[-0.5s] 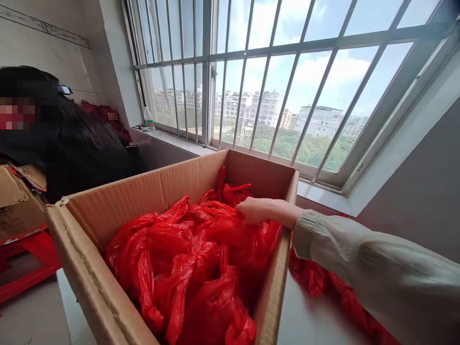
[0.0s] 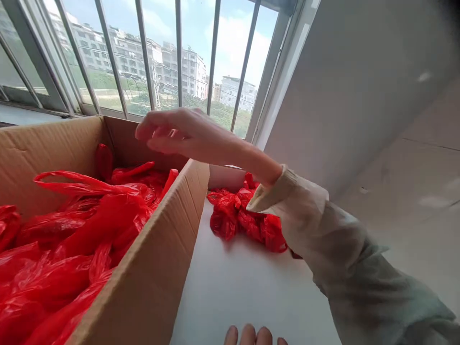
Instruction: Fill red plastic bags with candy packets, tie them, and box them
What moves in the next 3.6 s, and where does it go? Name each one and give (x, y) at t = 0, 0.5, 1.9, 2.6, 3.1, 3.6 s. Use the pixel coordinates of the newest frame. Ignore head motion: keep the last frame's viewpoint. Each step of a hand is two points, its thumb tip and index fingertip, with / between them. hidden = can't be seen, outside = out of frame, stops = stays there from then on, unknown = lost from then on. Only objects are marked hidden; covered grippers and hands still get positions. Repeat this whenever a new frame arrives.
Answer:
red plastic bag with candy: (252, 223) (278, 229) (263, 259) (265, 262) (271, 265) (276, 254)
right hand: (155, 154)/(149, 151) (281, 229)/(282, 215) (275, 256)/(270, 240) (288, 246)/(283, 249) (278, 255)/(271, 243) (307, 236)/(303, 230)

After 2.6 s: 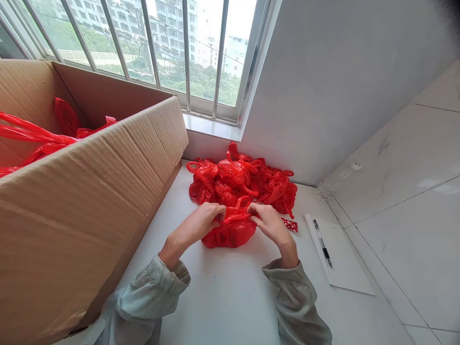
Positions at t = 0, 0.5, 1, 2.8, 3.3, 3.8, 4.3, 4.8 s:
red plastic bag with candy: (229, 229) (234, 232) (233, 221) (233, 225) (228, 220) (232, 233) (237, 238) (234, 227)
left hand: (214, 223)/(218, 225) (222, 229)/(228, 226) (211, 210)/(210, 218) (224, 228)/(229, 229) (191, 225)/(196, 221) (192, 254)/(211, 235) (196, 255)/(208, 239) (239, 244)/(251, 244)
right hand: (255, 216)/(249, 219) (242, 223)/(238, 212) (267, 206)/(268, 201) (231, 258)/(232, 222) (250, 244)/(256, 226) (264, 239)/(250, 234) (227, 242)/(219, 231) (238, 229)/(230, 229)

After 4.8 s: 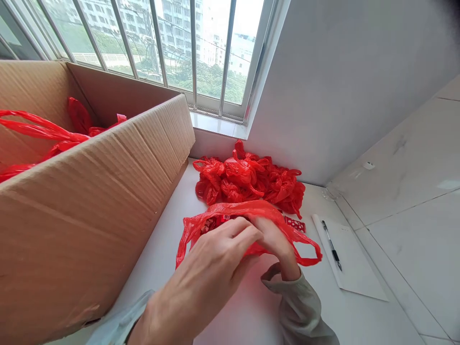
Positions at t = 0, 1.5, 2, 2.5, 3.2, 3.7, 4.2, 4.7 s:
red plastic bag with candy: (241, 225) (244, 236) (237, 235) (239, 236) (238, 243) (239, 236) (229, 234) (234, 230)
dark red candy packet with gold lettering: hidden (258, 217) (252, 229) (252, 225) (245, 221) (272, 210) (252, 234) (248, 214)
left hand: (248, 242)/(260, 244) (237, 233)/(239, 216) (238, 220)/(235, 226) (234, 216)/(228, 224) (242, 224)/(237, 204) (223, 215)/(223, 212) (215, 208)/(218, 213) (205, 219)/(210, 226)
right hand: (245, 227)/(237, 227) (261, 232)/(258, 237) (261, 238)/(268, 241) (271, 226)/(265, 233) (283, 220)/(270, 202) (270, 214)/(266, 205) (268, 245)/(253, 235) (260, 215)/(251, 215)

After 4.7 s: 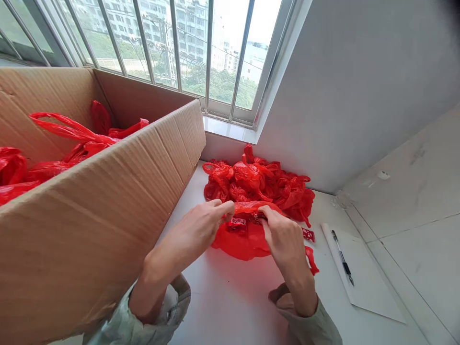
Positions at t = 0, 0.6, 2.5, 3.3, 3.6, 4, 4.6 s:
red plastic bag with candy: (244, 234) (249, 236) (248, 237) (248, 241) (248, 241) (249, 247) (249, 249)
dark red candy packet with gold lettering: (259, 218) (254, 252) (232, 250) stops
small red candy packet with white label: hidden hidden (239, 227) (246, 224) (249, 222) (244, 227) (243, 227)
left hand: (216, 221)/(222, 229) (217, 218)/(222, 233) (209, 241)/(235, 220) (217, 243)/(239, 220) (221, 239)/(237, 222) (239, 226)/(231, 239) (238, 222)/(235, 235)
right hand: (270, 221)/(261, 220) (268, 248)/(262, 255) (242, 229)/(234, 218) unknown

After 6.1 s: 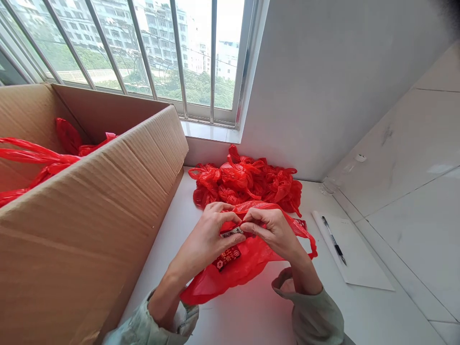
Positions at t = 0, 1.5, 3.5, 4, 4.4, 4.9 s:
red plastic bag with candy: (241, 257) (242, 256) (241, 246) (236, 247) (238, 245) (242, 236)
small red candy packet with white label: (233, 231) (245, 225) (223, 239) (223, 242) (223, 242) hidden
left hand: (245, 234)/(242, 234) (231, 216)/(237, 216) (204, 247)/(225, 221) (206, 242)/(228, 226) (199, 231)/(203, 199) (203, 212)/(192, 175)
right hand: (241, 224)/(249, 234) (249, 219)/(252, 229) (232, 228)/(229, 232) unknown

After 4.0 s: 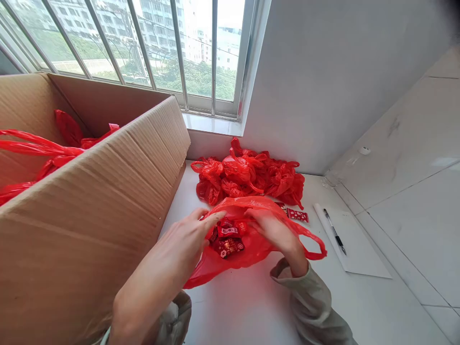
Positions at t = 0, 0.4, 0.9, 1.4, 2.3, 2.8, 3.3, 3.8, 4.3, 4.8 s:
red plastic bag with candy: (241, 237) (243, 235) (248, 225) (239, 228) (274, 242) (279, 235) (255, 257) (250, 247) (258, 251) (261, 251)
left hand: (211, 232)/(233, 217) (206, 220)/(209, 190) (211, 201)/(199, 165) (202, 218)/(182, 157) unknown

